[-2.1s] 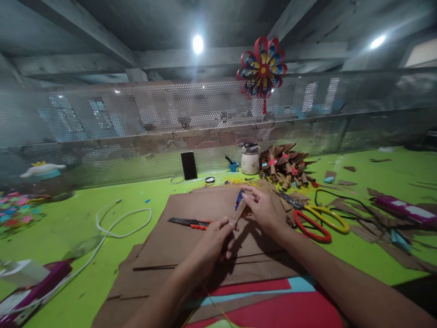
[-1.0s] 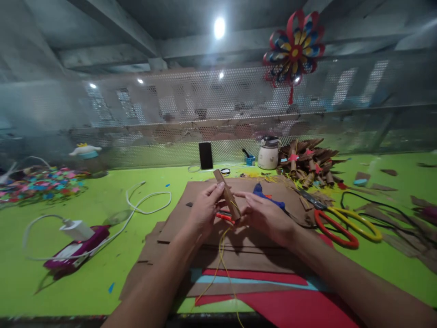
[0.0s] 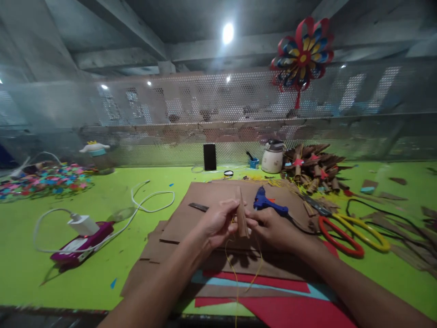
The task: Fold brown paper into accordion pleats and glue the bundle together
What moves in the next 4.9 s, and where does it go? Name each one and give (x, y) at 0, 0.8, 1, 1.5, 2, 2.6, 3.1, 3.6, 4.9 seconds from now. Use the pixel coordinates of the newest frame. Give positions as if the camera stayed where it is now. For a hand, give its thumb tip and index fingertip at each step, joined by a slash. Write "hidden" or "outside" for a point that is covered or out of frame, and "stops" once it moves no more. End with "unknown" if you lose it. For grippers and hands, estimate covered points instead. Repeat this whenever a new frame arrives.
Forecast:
pleated brown paper bundle: (241, 214) (245, 213) (240, 209) (243, 210) (245, 211) (239, 206) (237, 205) (237, 202) (234, 201)
left hand: (242, 202)/(246, 205) (244, 203)/(252, 209) (238, 200)/(245, 206) (242, 204)/(249, 208) (245, 205)/(253, 211) (239, 202)/(245, 207) (237, 200)/(244, 205) (235, 197)/(241, 201) (233, 197)/(239, 201)
right hand: (247, 224)/(245, 232) (254, 216)/(251, 220) (267, 209)/(257, 211) (259, 217)/(244, 216) (259, 218)/(243, 215) (278, 187)/(282, 194) (310, 190)/(318, 209) (384, 227)/(412, 260) unknown

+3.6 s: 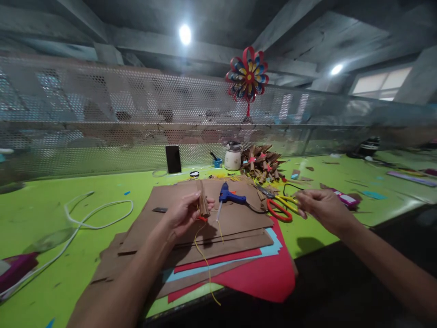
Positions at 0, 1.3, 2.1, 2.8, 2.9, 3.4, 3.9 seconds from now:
pleated brown paper bundle: (203, 200) (201, 199) (200, 205) (206, 211) stops
left hand: (202, 196)/(207, 198) (199, 196)/(205, 199) (199, 199)/(204, 201) (205, 205)/(210, 208) stops

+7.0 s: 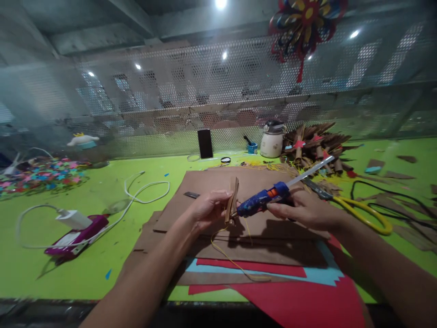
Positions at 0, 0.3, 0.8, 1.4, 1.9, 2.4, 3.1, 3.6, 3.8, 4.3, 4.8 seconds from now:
pleated brown paper bundle: (231, 202) (233, 204) (233, 204) (231, 194) (217, 183) (220, 184) (220, 190) (218, 194) (217, 193) (221, 197) (213, 205)
blue hot glue gun: (266, 198) (269, 189) (270, 185) (267, 178) (244, 187) (248, 191) stops
yellow string: (229, 259) (229, 259) (227, 258) (225, 256) (220, 249) (222, 252) (225, 253) stops
left hand: (232, 196)/(235, 200) (234, 197)/(239, 201) (233, 197)/(238, 201) (233, 194)/(231, 194) (223, 186)/(223, 183) (228, 186)/(228, 184) (221, 183)/(223, 186) (215, 177)/(219, 186) (217, 178)/(221, 188) (222, 182)/(224, 190) (210, 176)/(214, 185)
right hand: (268, 207)/(279, 217) (271, 198)/(278, 208) (272, 193)/(281, 204) (265, 183)/(265, 176) (250, 187)/(246, 178) (223, 196)/(227, 182) (227, 201)/(225, 186) (227, 209)/(222, 193) (225, 207)/(225, 191) (229, 206)/(223, 189) (226, 211)/(224, 197)

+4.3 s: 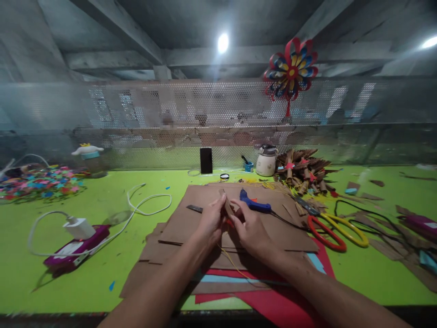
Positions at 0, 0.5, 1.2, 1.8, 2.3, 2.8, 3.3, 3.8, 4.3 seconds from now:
pleated brown paper bundle: (227, 209) (219, 216) (235, 223) (237, 228) (238, 217) (237, 212) stops
yellow string: (233, 263) (232, 265) (244, 274) (250, 264) (246, 263) stops
left hand: (228, 195)/(229, 203) (217, 190)/(220, 198) (241, 201)/(252, 222) (246, 207)/(253, 222) (246, 213)/(247, 220) (245, 210)/(249, 216) (245, 208)/(246, 211) stops
right hand: (234, 217)/(229, 202) (232, 221)/(230, 208) (251, 212)/(241, 198) (251, 207)/(248, 206) (256, 199)/(247, 196) (257, 202)/(248, 191) (258, 195)/(252, 198) (256, 201)/(257, 204) (258, 196)/(258, 202)

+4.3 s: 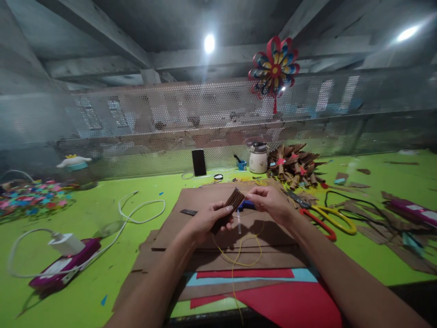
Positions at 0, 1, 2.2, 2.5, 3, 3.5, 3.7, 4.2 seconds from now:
pleated brown paper bundle: (227, 210) (223, 206) (253, 177) (250, 199) (225, 245) (210, 206) (217, 212) (218, 212)
yellow string: (236, 263) (272, 211) (296, 223) (295, 242) (295, 286) (254, 245) (264, 238) (252, 235)
left hand: (234, 208)/(236, 213) (232, 211)/(237, 209) (195, 187)/(194, 181) (214, 210)/(216, 211) (228, 239)/(231, 232) (211, 197)/(216, 200) (220, 199)/(224, 207) (228, 208)/(229, 211)
right hand: (248, 195)/(249, 201) (282, 169)/(280, 174) (271, 182)/(273, 186) (266, 208)/(266, 211) (232, 272)/(229, 255) (242, 187)/(245, 189) (235, 185)/(236, 182) (228, 180)/(228, 177)

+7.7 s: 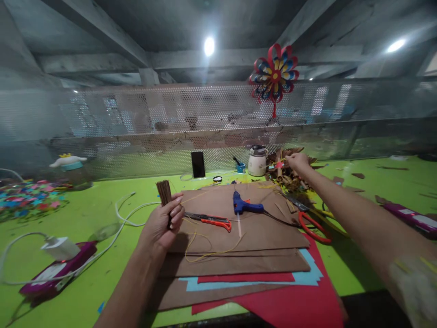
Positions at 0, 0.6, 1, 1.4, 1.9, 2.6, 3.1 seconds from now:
pleated brown paper bundle: (167, 201) (85, 232) (167, 187) (205, 174) (192, 191) (243, 213) (231, 213)
yellow string: (208, 252) (191, 257) (199, 255) (212, 260) (212, 272) (224, 273) (228, 251)
yellow string: (236, 182) (230, 190) (222, 165) (224, 180) (251, 190) (273, 222) (252, 216)
left hand: (179, 200)/(177, 197) (117, 224)/(106, 224) (185, 190)/(183, 185) (224, 183)/(222, 177) (214, 202)/(215, 191) (261, 221)/(259, 220) (248, 219)/(243, 224)

